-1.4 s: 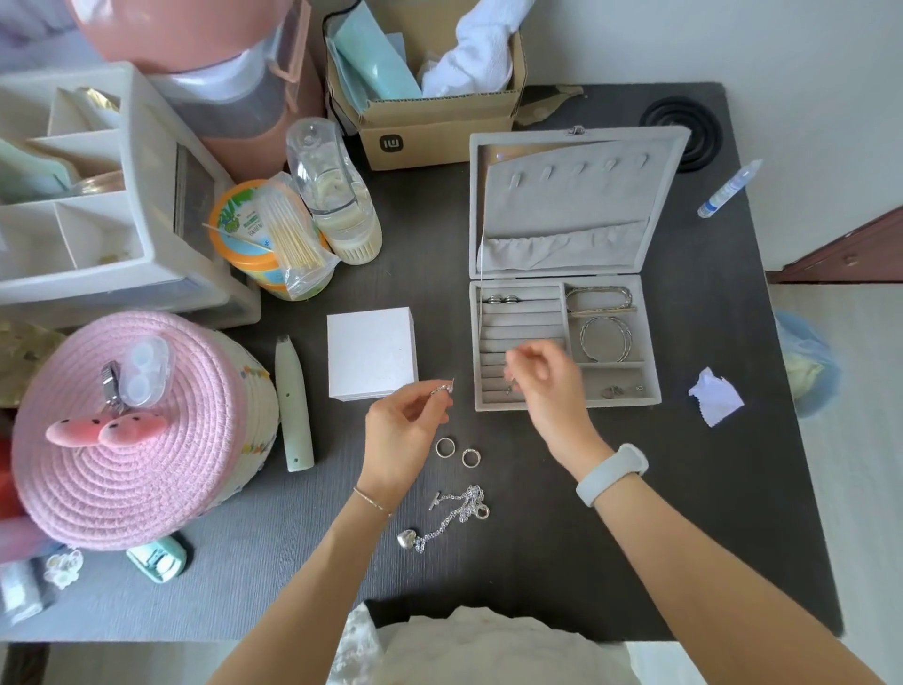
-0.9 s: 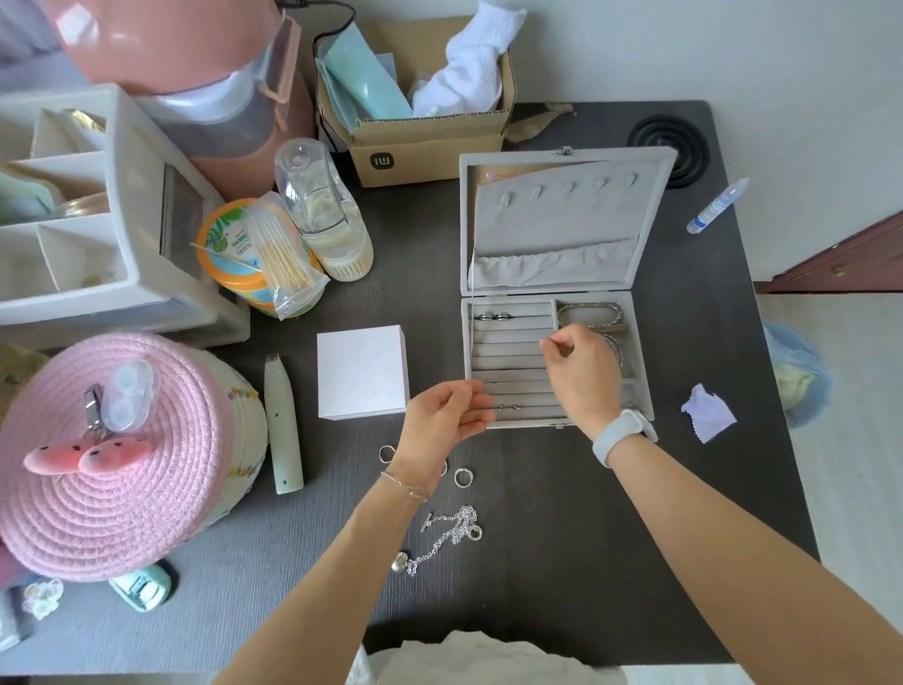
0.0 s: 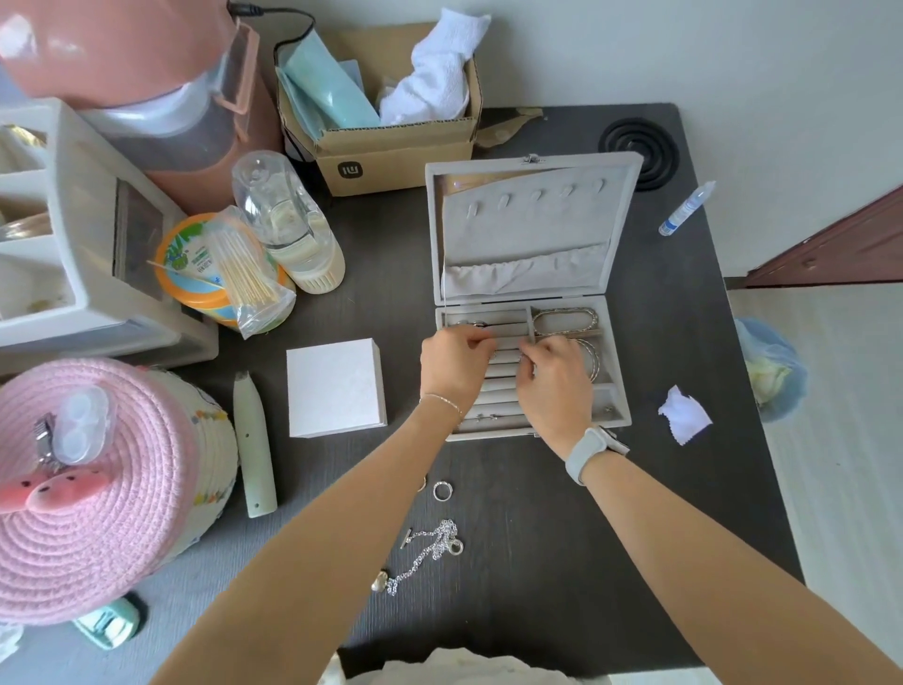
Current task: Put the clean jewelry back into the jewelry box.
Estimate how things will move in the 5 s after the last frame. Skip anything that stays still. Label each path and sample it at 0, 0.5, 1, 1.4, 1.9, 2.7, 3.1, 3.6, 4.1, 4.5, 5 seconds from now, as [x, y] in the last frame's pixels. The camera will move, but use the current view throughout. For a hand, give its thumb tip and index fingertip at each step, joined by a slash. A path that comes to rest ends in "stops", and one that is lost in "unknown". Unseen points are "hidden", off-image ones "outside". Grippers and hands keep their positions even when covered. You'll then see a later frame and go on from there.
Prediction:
silver ring: [443, 491] [443, 491] [443, 491] [443, 491] [443, 489] [499, 386] [483, 369] [482, 374] stops
silver ring: [422, 483] [422, 483] [422, 483] [422, 483] [422, 483] [461, 392] hidden hidden hidden [464, 379] [464, 379]
left hand: [489, 340]/[497, 340] [513, 344]/[512, 351] [514, 342]/[514, 350] [520, 326]/[503, 339] [384, 474]/[386, 463] [462, 396]/[464, 387] [466, 367]/[472, 367] [461, 377]/[466, 383] [456, 402]/[464, 379] [352, 491]/[357, 471] [342, 516]/[332, 480]
right hand: [529, 358]/[521, 345] [543, 356]/[533, 328] [559, 368]/[537, 354] [537, 399]/[527, 384] [446, 489]/[447, 485] [506, 390]/[501, 386] [494, 363]/[488, 362] [495, 378]/[489, 378] [503, 405]/[490, 381] [416, 486]/[407, 475] [373, 464]/[366, 453]

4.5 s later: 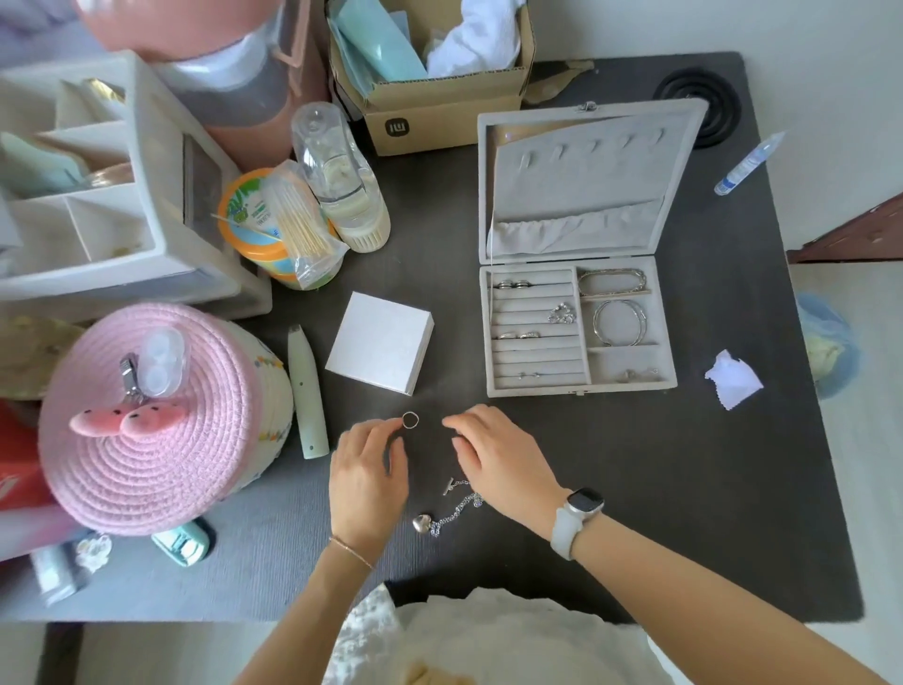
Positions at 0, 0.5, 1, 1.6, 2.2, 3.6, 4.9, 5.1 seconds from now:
silver chain bracelet with heart charm: [451, 510] [451, 510] [451, 510] [451, 510] [451, 510] [512, 414] [609, 373] [609, 373]
thin silver ring: [409, 419] [409, 419] [405, 423] [511, 355] [545, 334] stops
left hand: [396, 437]/[400, 421] [384, 464]/[375, 430] [401, 431]/[398, 424] [482, 377]/[484, 358] [503, 381]/[492, 338] [505, 449]/[514, 443] [507, 379]/[489, 331] [508, 378]/[488, 329]
right hand: [457, 435]/[447, 426] [414, 415]/[407, 406] [419, 410]/[414, 412] [516, 356]/[512, 357] [562, 340]/[554, 345] [540, 385]/[538, 383] [625, 327]/[604, 329] [634, 202]/[627, 173]

